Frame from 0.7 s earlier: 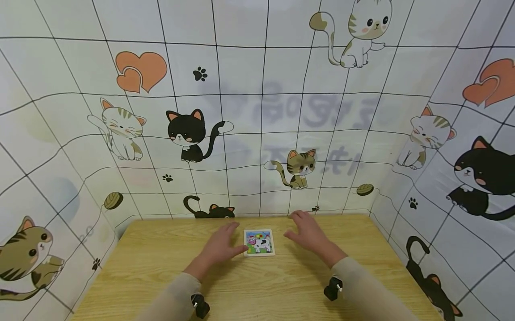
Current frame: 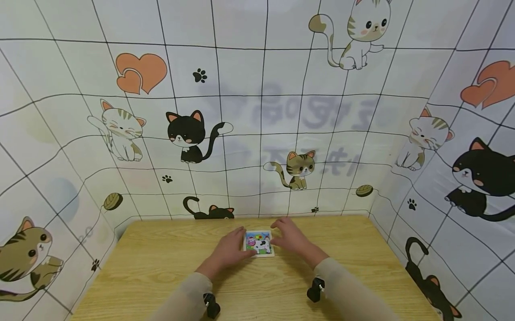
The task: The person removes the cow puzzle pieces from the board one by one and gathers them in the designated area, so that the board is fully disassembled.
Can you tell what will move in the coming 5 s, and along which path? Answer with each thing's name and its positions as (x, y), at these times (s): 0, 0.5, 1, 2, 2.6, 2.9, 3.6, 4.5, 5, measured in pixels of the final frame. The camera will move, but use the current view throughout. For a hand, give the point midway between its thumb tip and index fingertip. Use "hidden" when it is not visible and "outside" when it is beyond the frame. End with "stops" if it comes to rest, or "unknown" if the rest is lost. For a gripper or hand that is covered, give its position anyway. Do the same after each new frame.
right hand: (275, 236) (266, 237) (255, 239) (251, 239) stops

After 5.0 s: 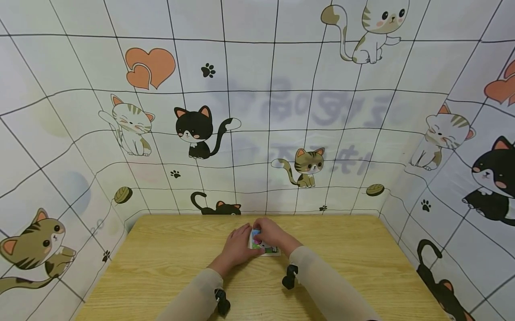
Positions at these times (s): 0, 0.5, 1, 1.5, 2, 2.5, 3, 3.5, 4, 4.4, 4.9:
blue and pink corner puzzle piece: (256, 234) (257, 233) (257, 233) (261, 231) (270, 228) (282, 226) (290, 224) (296, 224) (298, 224) (299, 225) (297, 231)
right hand: (256, 234) (257, 235) (259, 234) (263, 232) (272, 229) (284, 228) (293, 226) (300, 224) (301, 225) (302, 226) (300, 232)

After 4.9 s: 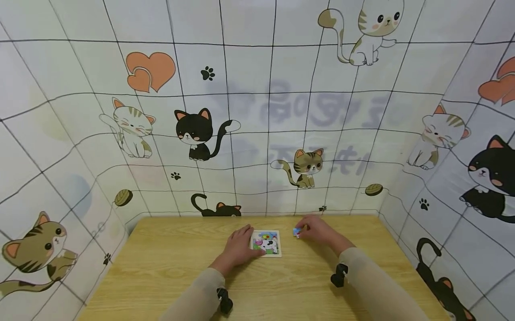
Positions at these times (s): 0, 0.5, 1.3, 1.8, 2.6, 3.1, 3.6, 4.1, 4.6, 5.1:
right hand: (300, 233) (299, 234) (298, 231) (293, 229) (281, 231) (270, 235) (264, 239) stops

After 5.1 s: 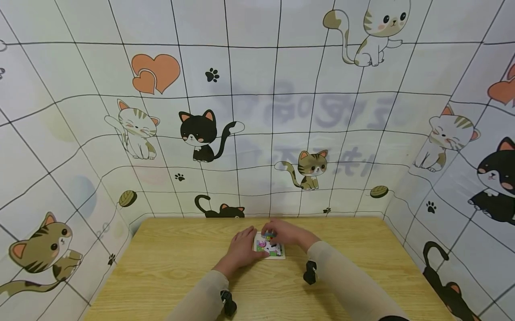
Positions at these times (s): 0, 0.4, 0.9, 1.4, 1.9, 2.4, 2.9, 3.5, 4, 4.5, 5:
blue and yellow edge puzzle piece: (270, 235) (269, 236) (270, 237) (270, 238) (270, 237) (273, 236) (279, 232) (290, 226) (299, 222) (307, 220) (314, 219)
right hand: (269, 240) (270, 241) (271, 241) (273, 241) (273, 241) (275, 238) (281, 234) (291, 229) (300, 223) (309, 221) (316, 220)

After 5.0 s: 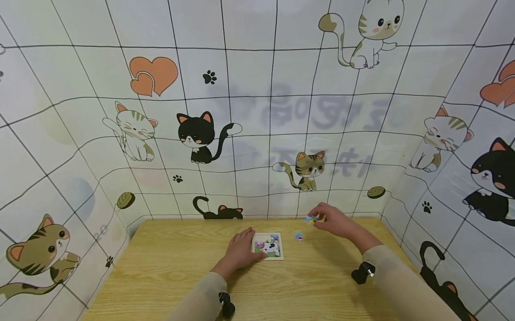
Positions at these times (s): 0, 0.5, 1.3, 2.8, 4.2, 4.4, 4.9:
blue and yellow edge puzzle piece: (311, 219) (315, 220) (314, 228) (311, 235) stops
right hand: (314, 221) (318, 222) (317, 230) (314, 238) (312, 233) (306, 234) (293, 235)

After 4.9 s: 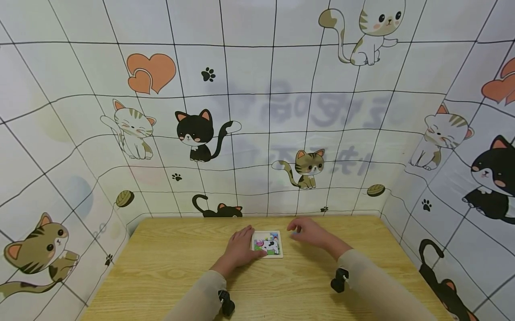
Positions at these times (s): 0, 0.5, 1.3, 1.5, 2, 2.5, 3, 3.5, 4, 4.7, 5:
right hand: (292, 233) (282, 235) (275, 241) (276, 241) (276, 241) (276, 242) (275, 238) (277, 236) (276, 236) (279, 232) (282, 231)

